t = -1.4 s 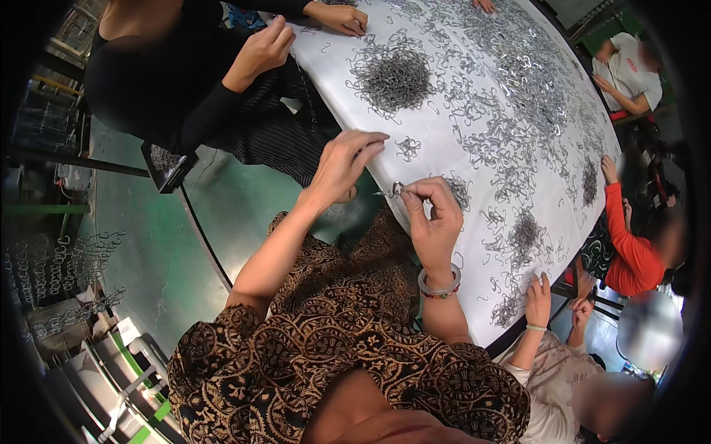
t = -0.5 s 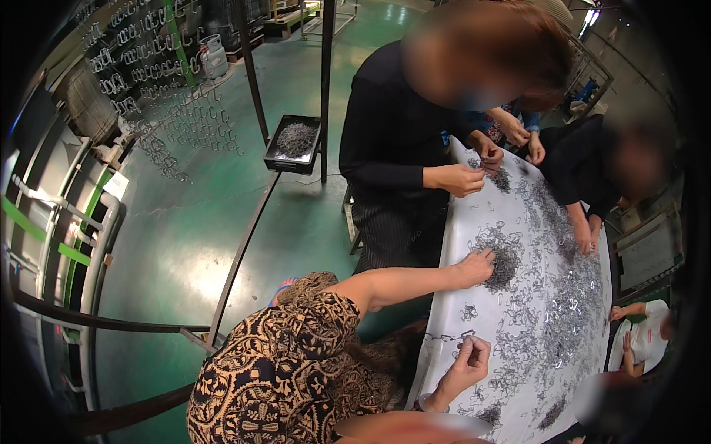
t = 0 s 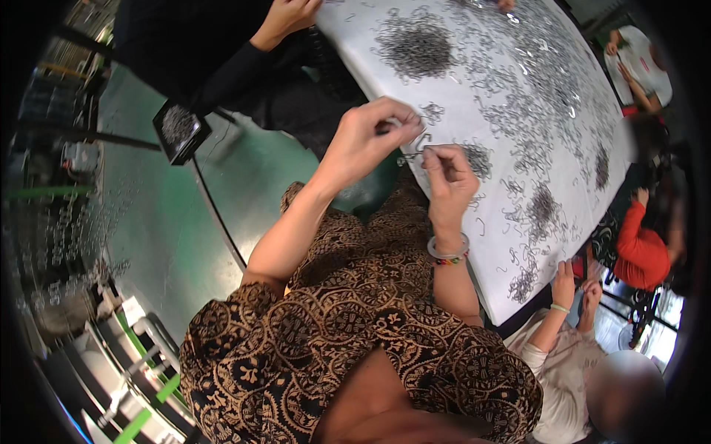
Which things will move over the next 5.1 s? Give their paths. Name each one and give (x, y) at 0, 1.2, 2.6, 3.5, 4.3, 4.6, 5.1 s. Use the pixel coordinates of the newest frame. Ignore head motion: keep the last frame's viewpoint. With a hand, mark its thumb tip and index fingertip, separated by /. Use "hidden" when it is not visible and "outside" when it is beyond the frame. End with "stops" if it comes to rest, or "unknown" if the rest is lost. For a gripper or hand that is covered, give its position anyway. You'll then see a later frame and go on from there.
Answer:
chain of linked metal hooks: (413, 155) (450, 130) (423, 123) (416, 129) (426, 158) (422, 152) (412, 149)
flat silver metal hook: hidden hidden hidden (508, 121) (445, 144) (429, 151) (425, 148)
left hand: (413, 126)/(411, 122) (445, 124)/(442, 120) (416, 123)/(418, 116) (409, 130)/(410, 122) (420, 155)/(419, 145) (417, 153)/(416, 146) (386, 112)/(389, 92)
right hand: (424, 153)/(426, 153) (455, 141)/(459, 133) (512, 113)/(511, 112) (512, 114)/(511, 113) (461, 143)/(455, 135) (443, 146)/(435, 136) (435, 152)/(437, 143)

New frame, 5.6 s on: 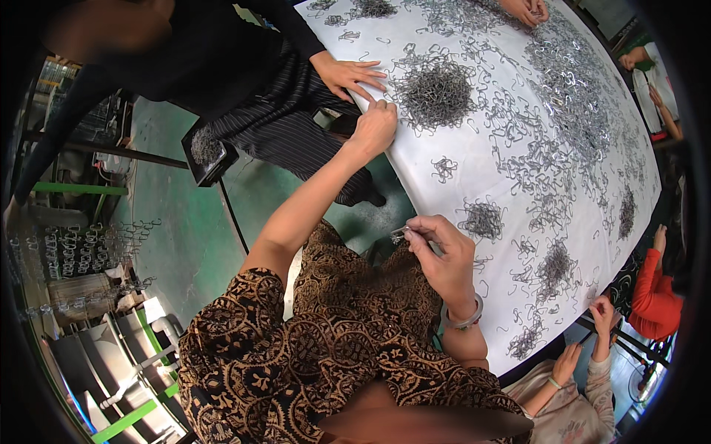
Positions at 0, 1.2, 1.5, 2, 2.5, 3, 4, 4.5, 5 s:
chain of linked metal hooks: (399, 234) (431, 205) (419, 202) (422, 197) (414, 208) (421, 207) (414, 222) (416, 218) (412, 225)
left hand: (388, 118)/(388, 113) (423, 204)/(424, 198) (412, 200)/(411, 195) (412, 196)/(412, 189) (404, 179)/(406, 159) (409, 106)/(408, 104) (418, 129)/(421, 124) (417, 133)/(415, 132) (430, 145)/(430, 143)
right hand: (409, 235)/(412, 228) (510, 181)/(508, 174) (514, 171)/(514, 170) (445, 201)/(444, 193) (427, 204)/(434, 193) (429, 212)/(433, 202) (428, 215)/(436, 202) (432, 216)/(440, 203) (433, 213)/(443, 200)

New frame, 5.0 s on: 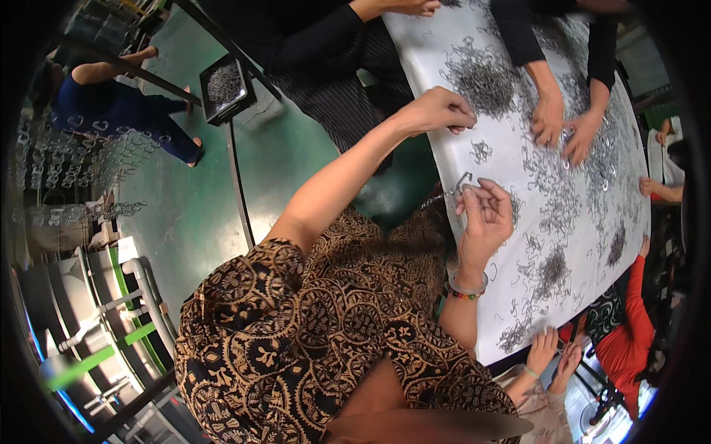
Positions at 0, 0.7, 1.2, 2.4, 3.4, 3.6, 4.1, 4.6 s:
chain of linked metal hooks: (442, 196) (459, 173) (447, 168) (457, 177) (461, 182) (468, 175) (463, 177) (456, 195)
left hand: (472, 125)/(469, 124) (455, 166)/(453, 160) (444, 166)/(445, 161) (449, 111)/(449, 106) (474, 165)/(475, 161) (466, 165)/(468, 162) (460, 174)/(460, 169) (449, 193)/(452, 186)
right hand: (467, 189)/(479, 179) (490, 184)/(493, 172) (530, 175)/(533, 173) (472, 183)/(476, 183) (471, 187)/(475, 185) (513, 185)/(513, 175) (514, 185)/(512, 181) (475, 190)/(483, 172)

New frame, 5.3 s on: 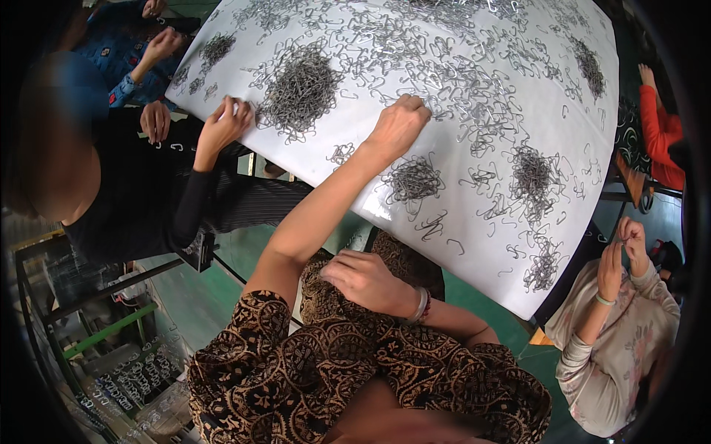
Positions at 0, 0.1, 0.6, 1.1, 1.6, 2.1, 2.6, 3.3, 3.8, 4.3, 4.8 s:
chain of linked metal hooks: (323, 252) (321, 256) (312, 273) (319, 261) (325, 250) (331, 239) (328, 231) (312, 225) (329, 222) (311, 238) (315, 246)
left hand: (422, 120)/(422, 115) (420, 116)/(421, 114) (382, 118)/(380, 116) (385, 89)/(388, 87) (377, 101)/(378, 92) (335, 174)/(334, 164) (322, 236)/(316, 228) (307, 227)/(306, 218) (330, 220)/(331, 208) (295, 178)/(293, 163) (280, 124)/(278, 120)
right hand: (330, 280)/(329, 275) (330, 276)/(330, 270) (323, 280)/(322, 277) (330, 278)/(317, 275) (327, 262)/(319, 258) (341, 226)/(335, 220) (338, 226)/(332, 216) (423, 121)/(419, 119) (332, 215)/(318, 214) (325, 218)/(320, 215) (323, 242)/(319, 235)

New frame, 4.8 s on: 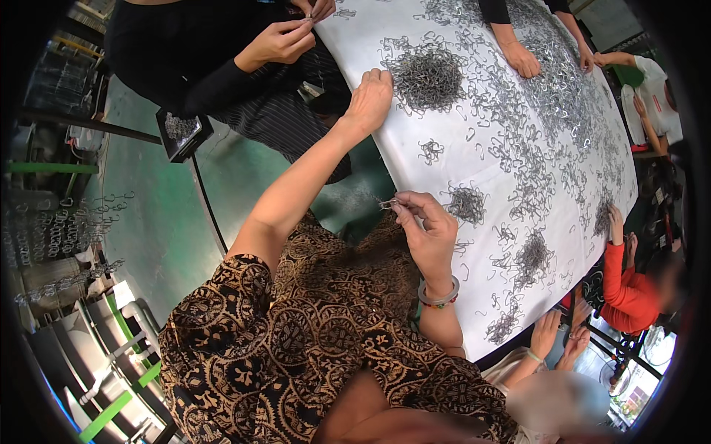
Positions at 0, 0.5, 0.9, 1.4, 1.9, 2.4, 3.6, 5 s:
chain of linked metal hooks: (386, 205) (393, 215) (416, 182) (398, 173) (415, 172) (415, 181) (372, 181) (283, 209)
flat silver metal hook: hidden hidden hidden hidden (434, 172) (426, 178) (406, 160) hidden
left hand: (389, 88)/(387, 83) (416, 157)/(419, 151) (409, 179)/(411, 170) (388, 169)/(390, 166) (408, 174)/(410, 167) (409, 179)/(414, 167) (407, 90)/(410, 84) (277, 151)/(273, 133)
right hand: (397, 206)/(399, 199) (412, 199)/(416, 190) (417, 184)/(421, 175) (489, 154)/(491, 152) (453, 178)/(441, 161) (438, 182)/(439, 163) (416, 157)/(414, 146) (505, 147)/(507, 143)

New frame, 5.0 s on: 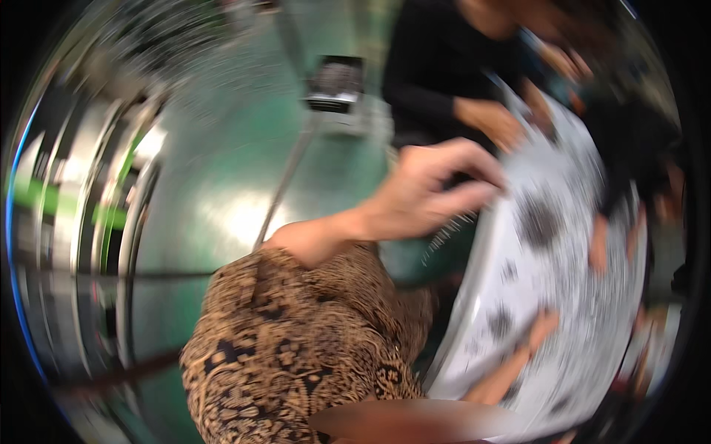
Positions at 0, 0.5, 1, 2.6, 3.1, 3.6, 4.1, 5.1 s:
chain of linked metal hooks: (447, 234) (274, 132) (208, 38) hidden hidden hidden hidden hidden
small silver metal hook: hidden hidden hidden hidden (528, 313) (506, 329) (508, 351) (512, 352)
left hand: (483, 195)/(493, 183) outside outside (90, 68)/(106, 51) (516, 323)/(533, 308) (508, 322)/(501, 325) (516, 336)/(509, 336) (497, 218)/(504, 220)
right hand: (542, 306)/(544, 304) (562, 114)/(566, 107) outside (538, 323)/(541, 319) (530, 322)/(531, 315) (508, 334)/(512, 330) (505, 354)/(517, 353) (508, 358)/(512, 355)

